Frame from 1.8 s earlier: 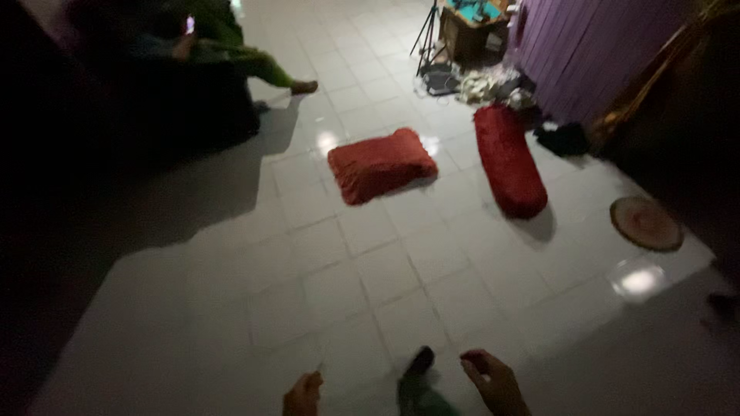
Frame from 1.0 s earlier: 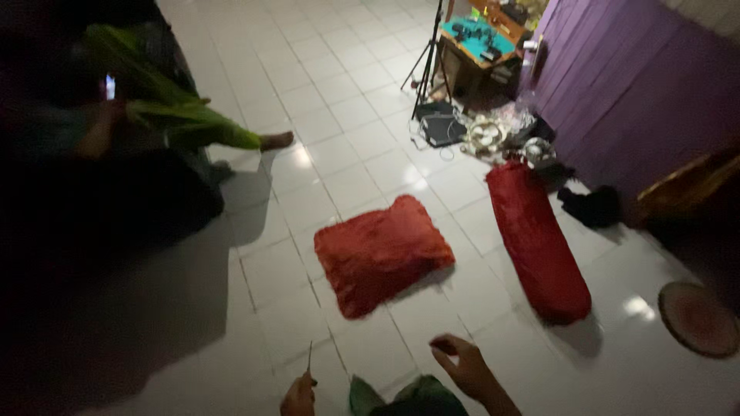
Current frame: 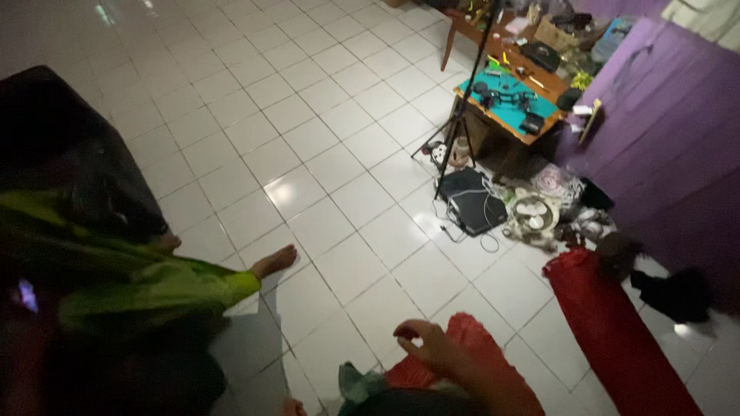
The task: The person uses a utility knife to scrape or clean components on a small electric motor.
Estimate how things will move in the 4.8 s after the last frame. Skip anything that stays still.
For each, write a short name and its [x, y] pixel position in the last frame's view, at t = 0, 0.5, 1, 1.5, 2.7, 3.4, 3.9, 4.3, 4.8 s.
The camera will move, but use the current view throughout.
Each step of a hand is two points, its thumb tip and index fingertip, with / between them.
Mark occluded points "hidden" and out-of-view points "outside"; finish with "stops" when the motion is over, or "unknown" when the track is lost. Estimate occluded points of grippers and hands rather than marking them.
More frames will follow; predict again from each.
flat blade tool with green handle: [288, 393] [274, 239] [272, 117] outside outside outside outside outside outside
small electric motor with red and black wires: hidden [527, 52] [527, 52] [527, 52] [527, 52] outside outside outside outside
left hand: [293, 371]/[303, 389] [264, 228]/[278, 242] [285, 105]/[293, 122] outside outside outside outside outside outside
right hand: [399, 337]/[396, 330] [436, 232]/[437, 230] [402, 23]/[402, 27] outside outside outside outside outside outside

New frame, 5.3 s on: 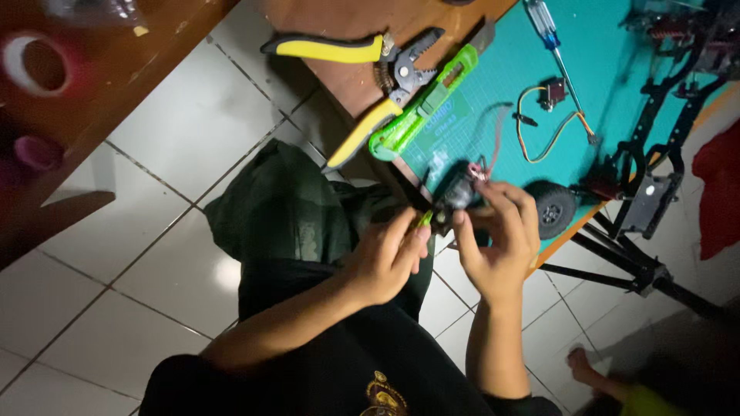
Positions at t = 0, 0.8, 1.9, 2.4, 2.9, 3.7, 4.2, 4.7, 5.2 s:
flat blade tool with green handle: [427, 217] [440, 211] [447, 205] [443, 205] [440, 214] [435, 215] [445, 205] stops
left hand: [425, 229]/[424, 232] [439, 226]/[426, 232] [447, 221]/[425, 234] [446, 217]/[427, 232] [446, 222]/[427, 236] [441, 224]/[421, 239] [448, 216]/[431, 227] [446, 222]/[425, 233] [453, 218]/[432, 226]
right hand: [464, 209]/[479, 186] [465, 217]/[481, 202] [462, 216]/[483, 205] [464, 215]/[484, 205] [466, 213]/[486, 203] [465, 210]/[486, 198] stops

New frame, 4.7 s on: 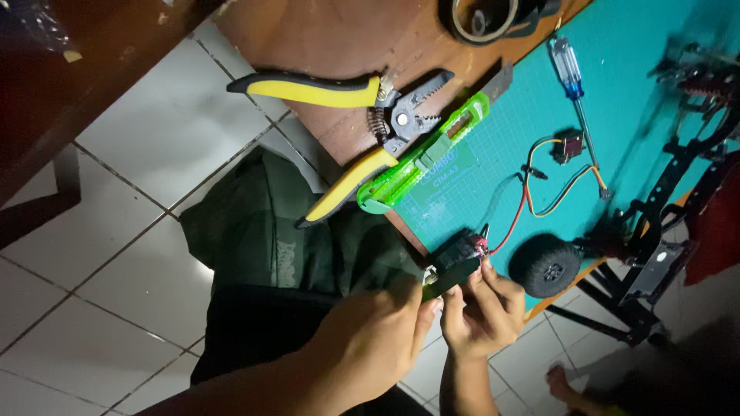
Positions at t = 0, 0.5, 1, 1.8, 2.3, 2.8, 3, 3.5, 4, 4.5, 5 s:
flat blade tool with green handle: [432, 290] [437, 290] [444, 282] [442, 284] [422, 296] [433, 284] [429, 286] [438, 277] [450, 268] [438, 278] [435, 277]
small electric motor with red and black wires: [460, 252] [458, 251] [460, 246] [462, 245] [459, 247] [461, 242] stops
left hand: [431, 311]/[407, 314] [439, 308]/[416, 309] [450, 300]/[421, 302] [449, 300]/[425, 310] [427, 312]/[402, 315] [438, 304]/[410, 305] [436, 303]/[411, 304] [440, 299]/[412, 300] [451, 293]/[422, 293] [445, 295]/[415, 294] [442, 294]/[411, 293]
right hand: [452, 279]/[476, 269] [452, 279]/[475, 270] [453, 275]/[475, 266] [455, 275]/[477, 263] [450, 272]/[475, 261] [452, 269]/[474, 261] [453, 268]/[476, 260] [456, 269]/[476, 262] stops

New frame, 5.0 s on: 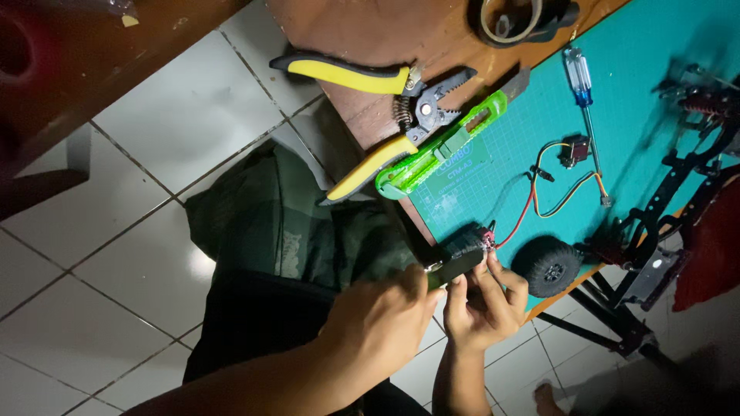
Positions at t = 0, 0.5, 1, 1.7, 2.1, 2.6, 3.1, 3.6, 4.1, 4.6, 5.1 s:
flat blade tool with green handle: [437, 277] [445, 267] [437, 275] [447, 264] [445, 267] [443, 268] [437, 276] [426, 282] [441, 273] [443, 269] [439, 275]
left hand: [444, 294]/[412, 292] [446, 290]/[416, 286] [442, 294]/[414, 288] [449, 285]/[416, 287] [448, 285]/[414, 287] [449, 287]/[417, 287] [439, 294]/[414, 294] [430, 299]/[402, 300] [446, 292]/[422, 293] stops

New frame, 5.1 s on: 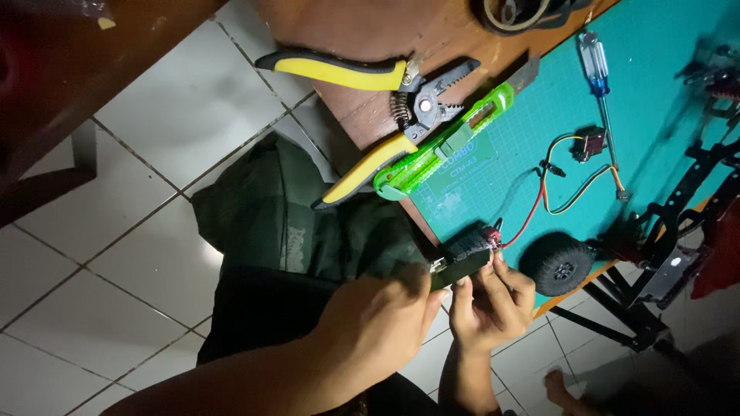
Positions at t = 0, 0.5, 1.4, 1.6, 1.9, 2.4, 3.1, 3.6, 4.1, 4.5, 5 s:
flat blade tool with green handle: [439, 280] [447, 270] [436, 272] [426, 277] [428, 282] [430, 278] [440, 268] [450, 260] [451, 260] [429, 258] [425, 274]
left hand: [444, 301]/[415, 299] [448, 295]/[418, 291] [433, 288]/[429, 290] [425, 289]/[417, 294] [434, 299]/[408, 299] [434, 294]/[406, 300] [444, 283]/[420, 283] [447, 280]/[420, 283] [454, 278]/[420, 277] [433, 276]/[406, 272] [431, 291]/[404, 292]
right hand: [461, 268]/[484, 262] [461, 266]/[483, 258] [452, 263]/[480, 254] [450, 265]/[479, 254] [454, 264]/[479, 253] [456, 262]/[480, 252] [454, 259]/[480, 252] [455, 258]/[481, 251] [458, 259]/[480, 250] [454, 255]/[482, 247] [460, 253]/[486, 242]

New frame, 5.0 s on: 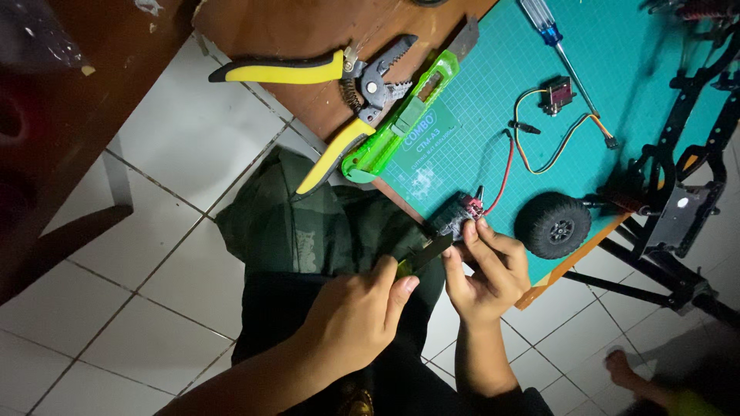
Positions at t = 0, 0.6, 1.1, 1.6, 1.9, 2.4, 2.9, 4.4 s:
flat blade tool with green handle: [408, 266] [414, 259] [429, 245] [428, 249] [428, 247] [422, 243] [417, 245] [422, 239]
left hand: [415, 282]/[391, 286] [420, 276]/[397, 278] [433, 264]/[407, 265] [435, 267]/[404, 267] [433, 267]/[401, 264] [429, 254]/[416, 262] [420, 253]/[413, 265] [424, 253]/[398, 256]

